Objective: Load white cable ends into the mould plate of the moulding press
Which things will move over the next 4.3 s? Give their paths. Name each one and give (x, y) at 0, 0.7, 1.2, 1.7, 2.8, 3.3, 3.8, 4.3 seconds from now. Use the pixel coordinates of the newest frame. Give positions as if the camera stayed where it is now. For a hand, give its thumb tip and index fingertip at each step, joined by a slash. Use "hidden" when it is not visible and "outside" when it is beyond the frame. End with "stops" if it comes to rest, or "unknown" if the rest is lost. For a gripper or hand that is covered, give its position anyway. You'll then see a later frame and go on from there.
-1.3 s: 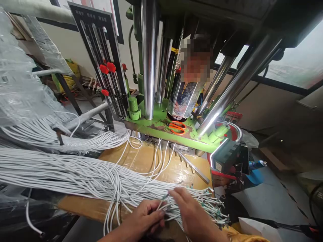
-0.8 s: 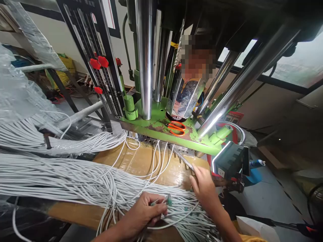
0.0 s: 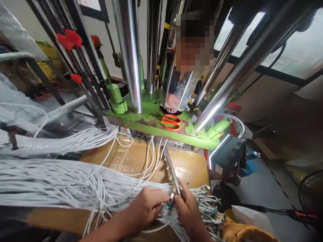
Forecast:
metal mould bar with pins: (173, 172) (170, 171) (174, 174) (174, 176) (176, 174) (176, 172) (175, 175) (180, 176)
small bunch of white cables: (163, 203) (162, 202) (153, 180) (160, 187) (151, 181) (157, 181) (157, 182) (148, 170)
left hand: (166, 203)/(170, 210) (165, 200)/(172, 204) (163, 171)/(161, 172) (163, 185)/(174, 186) (162, 164)/(163, 161) (166, 171)/(173, 172) (165, 171)/(172, 165) (152, 155)/(154, 150)
right hand: (176, 195)/(176, 179) (175, 194)/(176, 177) (171, 194)/(175, 177) (171, 194)/(176, 177) (173, 189)/(176, 175) (172, 189)/(175, 175) (171, 190)/(176, 176) (179, 193)/(180, 178)

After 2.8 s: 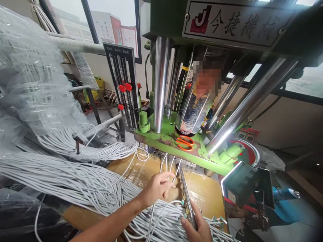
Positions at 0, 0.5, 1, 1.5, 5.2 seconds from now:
small bunch of white cables: (163, 198) (168, 200) (168, 201) (161, 186) (174, 199)
small bunch of white cables: (170, 165) (170, 165) (170, 165) (170, 165) (165, 155)
left hand: (174, 183)/(175, 180) (177, 191)/(184, 194) (177, 190)/(183, 185) (165, 171)/(167, 167) (164, 150)/(166, 154)
right hand: (184, 213)/(187, 199) (182, 213)/(186, 199) (181, 214)/(187, 199) (190, 219)/(191, 203) (190, 158)/(191, 163)

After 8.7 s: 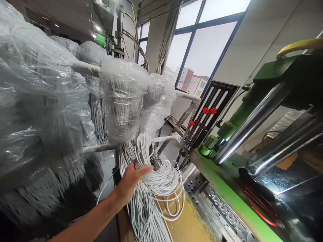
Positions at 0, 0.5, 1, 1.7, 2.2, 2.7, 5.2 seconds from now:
small bunch of white cables: hidden hidden hidden outside (203, 233) (204, 213) hidden
thick bundle of moulded white cables: (151, 168) hidden hidden (159, 143) stops

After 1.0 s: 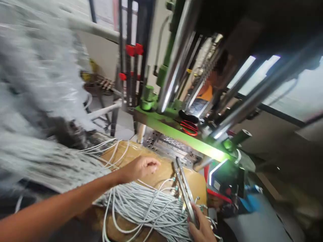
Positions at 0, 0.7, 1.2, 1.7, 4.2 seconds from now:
small bunch of white cables: hidden (165, 179) (164, 164) (163, 153) hidden
left hand: (159, 166)/(161, 164) (164, 163)/(167, 151) unknown

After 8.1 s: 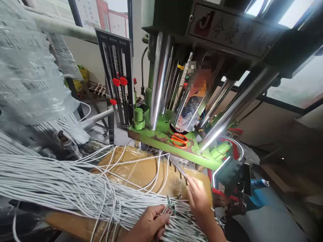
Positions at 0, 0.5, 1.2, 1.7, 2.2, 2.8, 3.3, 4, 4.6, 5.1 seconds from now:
metal mould bar with pins: (182, 172) (184, 183) (180, 191) (182, 191) stops
small bunch of white cables: (168, 208) (168, 209) (174, 223) (173, 222) (168, 205) (169, 206) (168, 205) (159, 190) (161, 193) (159, 194)
left hand: (172, 215)/(169, 229) (168, 211)/(163, 224) (165, 224)/(178, 225) (165, 222)/(178, 222) (170, 206)/(167, 214) (174, 208)/(173, 214) (167, 202)/(177, 205) (166, 184)/(166, 184) (172, 190)/(173, 189) (170, 188)/(175, 190)
right hand: (188, 193)/(185, 180) (191, 204)/(186, 195) (180, 217)/(179, 197) (181, 216)/(182, 194) (175, 221)/(176, 201) (176, 221)/(177, 199) (176, 220)/(177, 198) (176, 217)/(176, 200) (176, 219)/(178, 198) (176, 217)/(177, 196)

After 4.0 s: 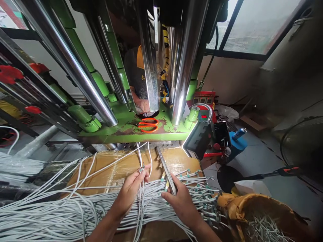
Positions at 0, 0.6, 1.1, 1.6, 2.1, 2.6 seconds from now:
left hand: (146, 170)/(149, 170) (156, 173)/(158, 170) (155, 171)/(161, 170) (138, 163)/(137, 159) (153, 164)/(159, 165) (152, 163)/(157, 164)

